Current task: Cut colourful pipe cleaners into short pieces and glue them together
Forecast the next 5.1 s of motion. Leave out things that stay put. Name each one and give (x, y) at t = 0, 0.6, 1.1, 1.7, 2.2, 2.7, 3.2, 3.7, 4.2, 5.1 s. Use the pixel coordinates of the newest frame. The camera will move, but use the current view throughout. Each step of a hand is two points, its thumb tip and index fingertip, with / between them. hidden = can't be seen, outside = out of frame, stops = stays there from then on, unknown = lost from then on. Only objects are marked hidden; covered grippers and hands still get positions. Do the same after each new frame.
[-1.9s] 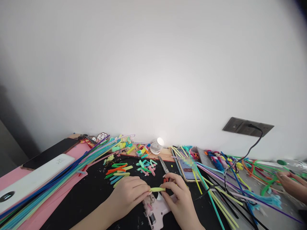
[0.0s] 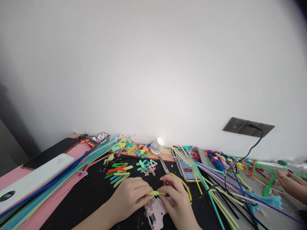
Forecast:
pink hot glue gun: (155, 211) (155, 211) (155, 211) (155, 211) (155, 211) (155, 211) (155, 211) (155, 210) (155, 204) (165, 186)
short yellow-green pipe cleaner piece: (155, 193) (155, 192) (155, 191) (156, 189) (144, 166) (127, 156) (124, 162) stops
folded green pipe cleaner piece: (119, 165) (119, 165) (119, 165) (119, 165) (119, 165) (119, 165) (119, 165) (121, 166) (127, 157) (139, 167)
left hand: (151, 193)/(152, 195) (149, 190)/(152, 193) (149, 190)/(151, 194) (148, 188)/(150, 191) (136, 168)/(138, 169) (121, 157)/(123, 157) (113, 162)/(116, 162) (115, 163)/(115, 164) (121, 157)/(123, 155) (131, 164)/(133, 164)
right hand: (163, 192)/(159, 194) (165, 191)/(161, 193) (165, 192)/(161, 194) (166, 190)/(162, 189) (174, 183)/(170, 180) (172, 184)/(169, 192) (173, 188)/(167, 183) (178, 216)/(164, 200) (175, 211)/(167, 200) (171, 199)/(166, 186)

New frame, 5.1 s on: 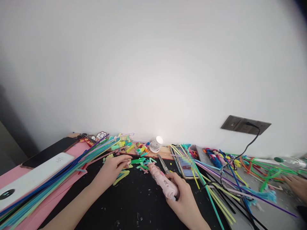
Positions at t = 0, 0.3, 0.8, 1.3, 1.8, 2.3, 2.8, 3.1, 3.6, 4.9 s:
pink hot glue gun: (163, 181) (165, 179) (166, 181) (168, 182) (171, 182) (173, 175) (166, 180) (164, 181) (164, 181) (168, 178)
folded green pipe cleaner piece: (137, 161) (143, 168) (152, 187) (154, 189) (154, 189) (153, 182) (146, 165) stops
left hand: (130, 161)/(132, 161) (136, 166)/(137, 171) (147, 183)/(146, 189) (149, 189)/(147, 194) (150, 193)/(147, 198) (148, 185)/(146, 192) (140, 170)/(142, 179) stops
right hand: (169, 194)/(164, 182) (169, 191)/(162, 186) (164, 188)/(159, 178) (162, 186)/(159, 173) (165, 183)/(162, 174) (167, 181)/(166, 172) (165, 186)/(162, 183) (163, 187)/(164, 194) (163, 188)/(160, 188) (165, 184)/(160, 176)

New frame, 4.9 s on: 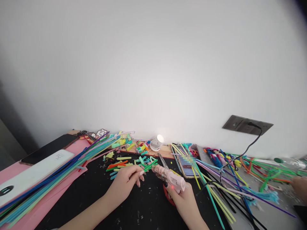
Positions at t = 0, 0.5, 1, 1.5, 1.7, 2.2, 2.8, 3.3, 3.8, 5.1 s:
right hand: (167, 183)/(162, 175) (168, 181)/(163, 172) (169, 179)/(167, 177) (169, 180)/(167, 175) (168, 181)/(165, 174) (167, 184)/(164, 185) (166, 184)/(165, 185) (166, 188)/(168, 192) (165, 186)/(163, 183) (171, 181)/(167, 176)

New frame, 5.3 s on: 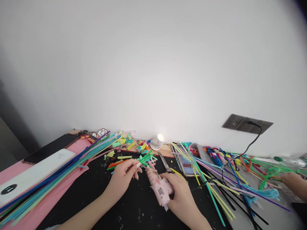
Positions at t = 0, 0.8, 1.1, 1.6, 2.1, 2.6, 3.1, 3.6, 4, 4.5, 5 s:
pink hot glue gun: (158, 186) (156, 200) stops
folded green pipe cleaner piece: (146, 158) (158, 184) (158, 186) (156, 186) stops
left hand: (140, 163)/(141, 171) (151, 183)/(148, 193) (152, 185)/(149, 195) (151, 189)/(150, 193) (150, 189)/(155, 190) (148, 188)/(154, 190) stops
right hand: (169, 195)/(160, 178) (166, 186)/(161, 176) (165, 186)/(160, 183) (163, 186)/(159, 184) (161, 189)/(157, 188) (162, 188)/(157, 189) (163, 188)/(158, 185) (164, 186)/(159, 185) (163, 187)/(159, 185) (163, 187)/(158, 188) (163, 187)/(158, 188)

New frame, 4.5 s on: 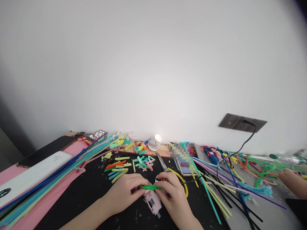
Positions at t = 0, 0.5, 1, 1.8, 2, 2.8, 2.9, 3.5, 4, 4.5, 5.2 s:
folded green pipe cleaner piece: (151, 187) (151, 187) (150, 186) (149, 187) (150, 187) (151, 188) (151, 188) (152, 185) (153, 186) (153, 185) (148, 174)
left hand: (145, 188)/(151, 188) (145, 187)/(150, 189) (144, 188)/(149, 187) (146, 189)/(151, 187) (145, 188)/(151, 186) (146, 188)/(151, 192) (146, 188)/(151, 190) (146, 185)/(149, 187) (145, 185)/(150, 187) (145, 184)/(149, 186) (138, 174)/(141, 175)
right hand: (159, 187)/(154, 188) (159, 187)/(154, 188) (159, 186)/(155, 186) (160, 185)/(155, 186) (160, 186)/(155, 187) (160, 186)/(155, 188) (161, 185)/(156, 187) (163, 185)/(158, 186) (162, 185)/(157, 186) (162, 186)/(158, 186) (172, 177)/(170, 172)

